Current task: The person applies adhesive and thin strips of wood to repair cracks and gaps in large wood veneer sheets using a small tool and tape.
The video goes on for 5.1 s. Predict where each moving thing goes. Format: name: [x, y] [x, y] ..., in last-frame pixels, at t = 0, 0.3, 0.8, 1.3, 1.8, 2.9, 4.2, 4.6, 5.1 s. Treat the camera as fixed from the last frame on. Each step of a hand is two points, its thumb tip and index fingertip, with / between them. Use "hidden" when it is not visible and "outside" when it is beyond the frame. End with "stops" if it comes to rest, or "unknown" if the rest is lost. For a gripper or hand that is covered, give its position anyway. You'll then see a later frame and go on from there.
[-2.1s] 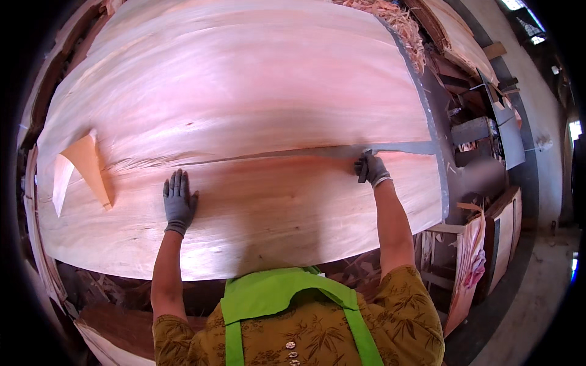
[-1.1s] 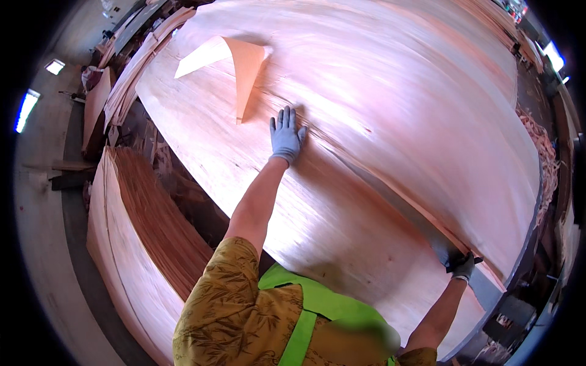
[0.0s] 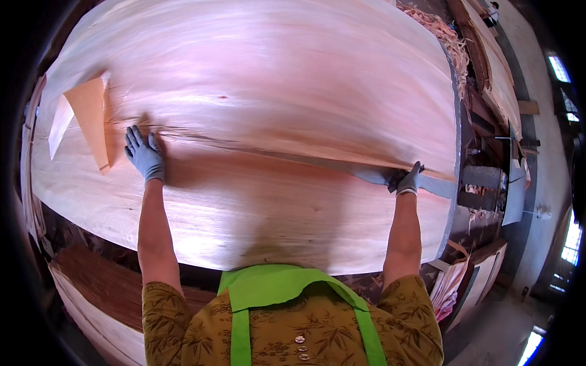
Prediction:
small black utility knife: [404, 179] [408, 179] [412, 179] [412, 179] [411, 182] [414, 192] [305, 289] [336, 267] [265, 181]
large cracked veneer sheet: [256, 124] [239, 122] [240, 119] [242, 119] [238, 118] [232, 109] stops
white tape strip: hidden hidden hidden hidden hidden hidden [300, 292] [328, 255] [249, 153]
left hand: [151, 133]/[133, 125] [154, 132]/[134, 126] [157, 135]/[136, 126] [222, 158]/[213, 133] [223, 156]/[220, 135] [218, 152]/[224, 141] [211, 145]/[216, 134] [220, 147]/[223, 136] [222, 152]/[229, 142]
right hand: [416, 163]/[410, 164] [407, 162]/[400, 160] [410, 164]/[418, 163] [406, 167]/[415, 163] [407, 167]/[421, 163] [414, 177]/[414, 175] [304, 292]/[301, 287] [332, 261]/[331, 262] [257, 161]/[255, 164]

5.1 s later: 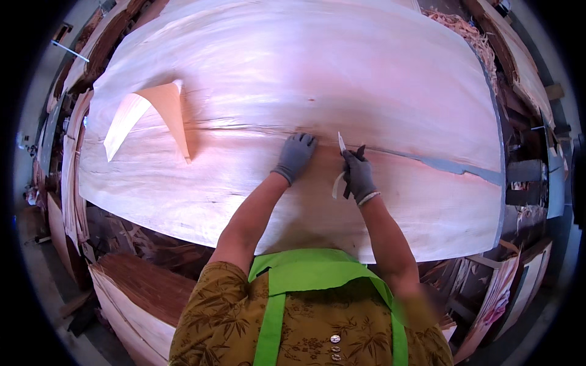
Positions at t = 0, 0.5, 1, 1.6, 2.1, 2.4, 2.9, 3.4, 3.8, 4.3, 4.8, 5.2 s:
small black utility knife: [353, 169] [348, 159] [353, 169] [315, 209] [322, 169] [309, 146] [304, 151] [300, 153] [323, 180] [283, 173] [251, 158] [251, 156]
white tape strip: hidden hidden hidden [307, 184] [309, 141] [294, 125] [290, 125] [286, 130] [318, 150] [268, 146] [238, 136] [237, 134]
left hand: [310, 148]/[315, 139] [321, 146]/[338, 138] [324, 150]/[338, 146] [325, 150]/[336, 142] [266, 157]/[261, 133] [259, 146]/[256, 124] [272, 130]/[274, 111] [270, 131]/[275, 112] [266, 155]/[263, 128] [213, 146]/[204, 126] [211, 152]/[208, 136] [206, 147]/[206, 139]
right hand: [346, 152]/[344, 156] [339, 147]/[338, 152] [342, 160]/[341, 168] [309, 191]/[307, 197] [316, 151]/[313, 155] [300, 130]/[300, 136] [298, 134]/[297, 139] [295, 138]/[294, 142] [325, 160]/[323, 163] [277, 156]/[277, 159] [244, 142]/[245, 145] [243, 141]/[244, 144]

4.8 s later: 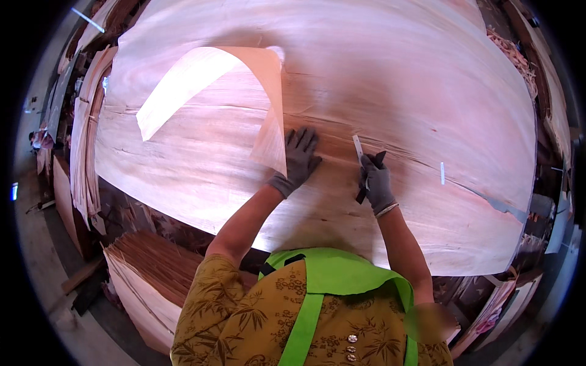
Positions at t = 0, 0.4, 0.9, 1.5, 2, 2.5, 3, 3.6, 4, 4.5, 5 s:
small black utility knife: [370, 176] [368, 172] [344, 151] [347, 157] [380, 184] [426, 165] [418, 228] [421, 220] [418, 252] [426, 305] [426, 312]
wide curled veneer strip: [238, 57] [238, 57] [238, 57] [238, 57] [238, 57] [238, 57] [234, 46] [219, 25] [451, 226] [438, 218] [468, 231]
white tape strip: [358, 146] [355, 143] [328, 126] [327, 134] [327, 126] stops
white tape strip: hidden hidden hidden hidden [375, 172] [424, 155] [429, 172] stops
left hand: [318, 156]/[316, 136] [314, 151]/[314, 139] [313, 131]/[320, 118] [314, 138]/[332, 135] [329, 152]/[351, 136] [413, 166]/[424, 161] [316, 79]/[274, 57] [450, 86]/[461, 61] [426, 237]/[432, 232] [408, 233]/[424, 226] [469, 237]/[481, 228]
right hand: [364, 155]/[361, 157] [360, 152]/[359, 155] [335, 132]/[334, 139] [336, 150]/[334, 155] [375, 176]/[372, 176] [422, 163]/[422, 163] [424, 209]/[422, 214] [424, 202]/[421, 209] [428, 239]/[423, 240] [426, 301]/[424, 304] [426, 308]/[424, 309]

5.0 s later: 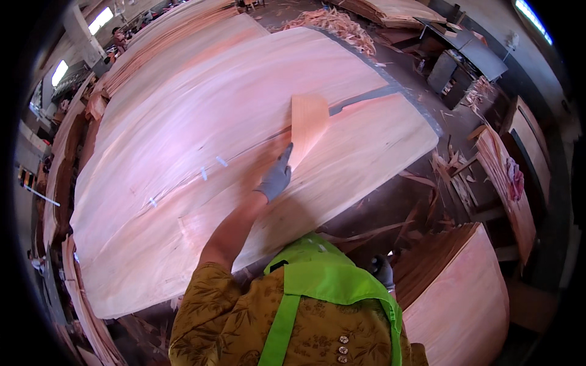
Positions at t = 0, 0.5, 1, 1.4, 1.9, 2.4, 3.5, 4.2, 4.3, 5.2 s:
small black utility knife: [385, 259] [409, 227] [401, 148] [380, 122] [421, 123] [408, 118] [422, 115] [414, 107] [412, 107] [403, 101]
wide curled veneer strip: [291, 165] [327, 126] [360, 17] [327, 38] [331, 156] [345, 149] [336, 145] [333, 132] [333, 130] [336, 126]
left hand: [291, 167]/[291, 150] [328, 83]/[330, 78] [357, 2]/[356, 3] [308, 30]/[299, 27] [299, 161]/[302, 159] [295, 160]/[297, 152] [264, 181]/[257, 168] [249, 153]/[246, 152] [246, 149]/[244, 149] [245, 146]/[244, 148]
right hand: [378, 256]/[377, 258] [405, 225]/[401, 227] [405, 130]/[393, 136] [390, 103]/[376, 106] [418, 111]/[415, 112] [403, 118]/[402, 114] [416, 111]/[414, 109] [411, 103]/[407, 104] [405, 100]/[402, 103] [397, 104]/[400, 105]

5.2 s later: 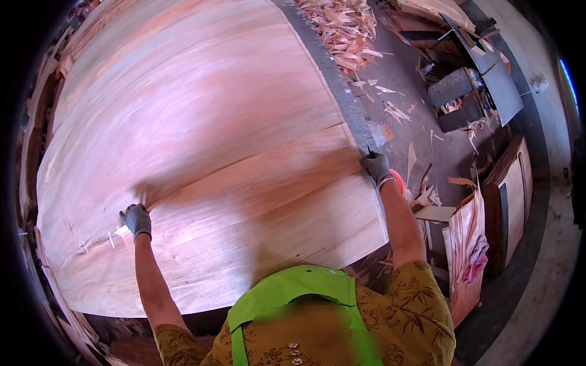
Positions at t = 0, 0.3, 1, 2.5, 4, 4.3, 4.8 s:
small black utility knife: [370, 156] [371, 158] [274, 167] [189, 188] [399, 134] [278, 196] [156, 226]
wide curled veneer strip: [252, 188] [255, 183] [226, 174] [244, 178] stops
left hand: [143, 210]/[143, 211] [154, 205]/[143, 198] [184, 214]/[168, 208] [140, 225]/[129, 217] [198, 193]/[185, 179] [200, 188]/[179, 178] [140, 237]/[135, 232]
right hand: [360, 158]/[363, 160] [366, 153]/[371, 150] [275, 174]/[274, 169] [191, 190]/[195, 181] [396, 139]/[395, 129] [280, 198]/[273, 187] [162, 232]/[164, 226]

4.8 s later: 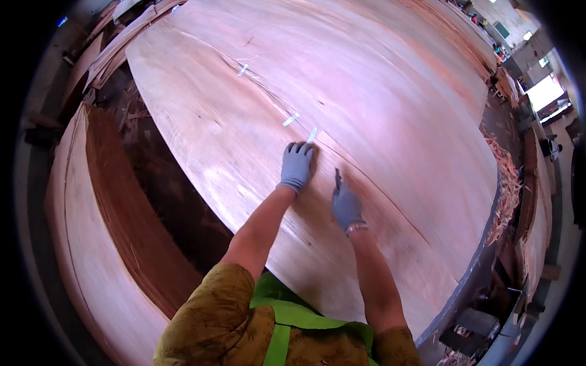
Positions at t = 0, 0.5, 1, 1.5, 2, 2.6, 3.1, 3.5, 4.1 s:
small black utility knife: [338, 179] [323, 154] [338, 190] [388, 250] [422, 289] [438, 298] [424, 266] stops
left hand: [310, 158]/[312, 149] [316, 158]/[313, 138] [328, 189]/[338, 169] [349, 206]/[359, 187] [369, 230]/[382, 216] [371, 231]/[380, 215] [372, 185]/[375, 181] [372, 177]/[371, 179] [373, 178]/[376, 177]
right hand: [337, 190]/[341, 188] [325, 167]/[329, 166] [342, 203]/[342, 193] [392, 255]/[392, 253] [424, 293]/[421, 289] [438, 299]/[437, 299] [417, 273]/[419, 274] stops

